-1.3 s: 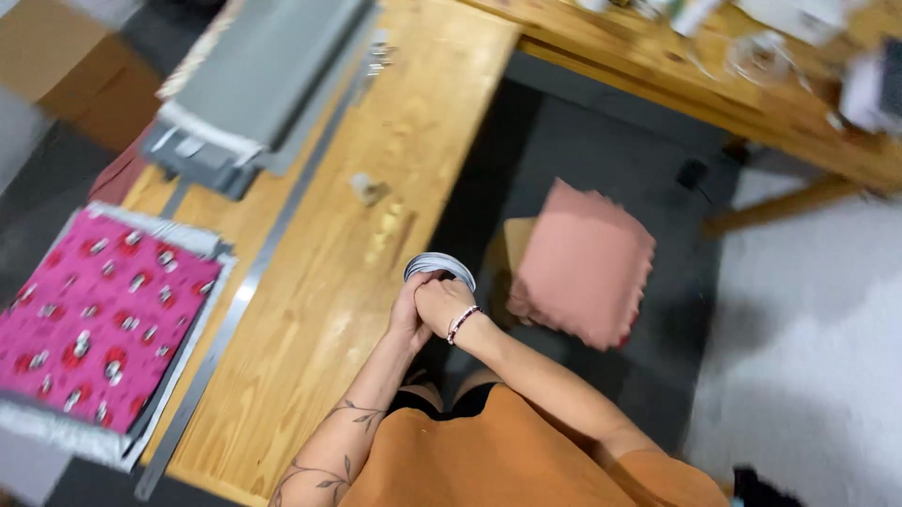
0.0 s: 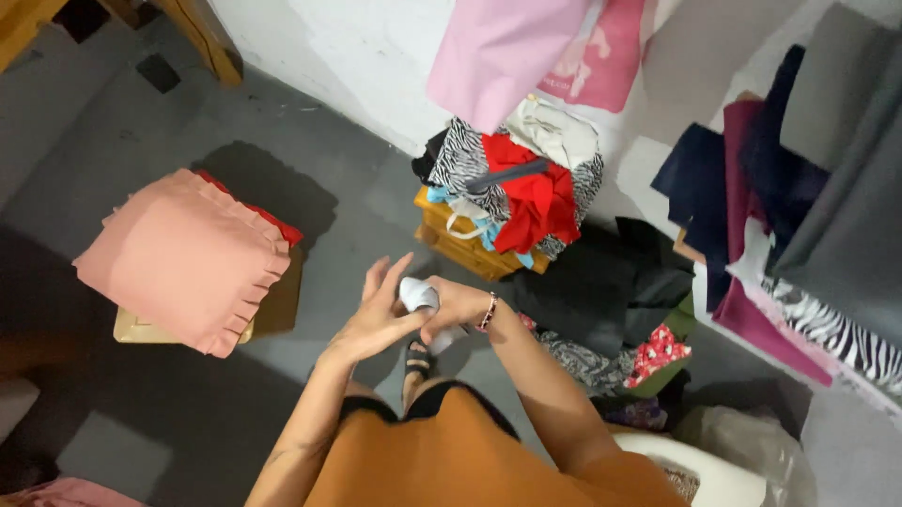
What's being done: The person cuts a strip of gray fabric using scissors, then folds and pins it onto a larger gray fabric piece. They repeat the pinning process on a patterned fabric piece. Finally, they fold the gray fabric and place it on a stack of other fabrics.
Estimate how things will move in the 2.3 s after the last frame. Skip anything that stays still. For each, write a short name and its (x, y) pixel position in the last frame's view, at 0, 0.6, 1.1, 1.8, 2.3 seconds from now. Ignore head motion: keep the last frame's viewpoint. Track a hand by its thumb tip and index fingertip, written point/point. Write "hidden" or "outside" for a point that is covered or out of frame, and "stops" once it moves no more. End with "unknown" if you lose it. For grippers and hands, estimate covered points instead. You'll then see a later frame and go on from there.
rolled gray-and-white striped fabric scrap: (419, 296) (509, 179) (243, 347) outside outside
dark gray fabric strip: (505, 175) (523, 173) (165, 358) outside outside
left hand: (432, 318)/(409, 255) (324, 356)/(345, 359) (230, 338)/(250, 339) outside outside
right hand: (409, 356)/(408, 322) (496, 164)/(494, 192) (223, 374)/(237, 371) outside outside

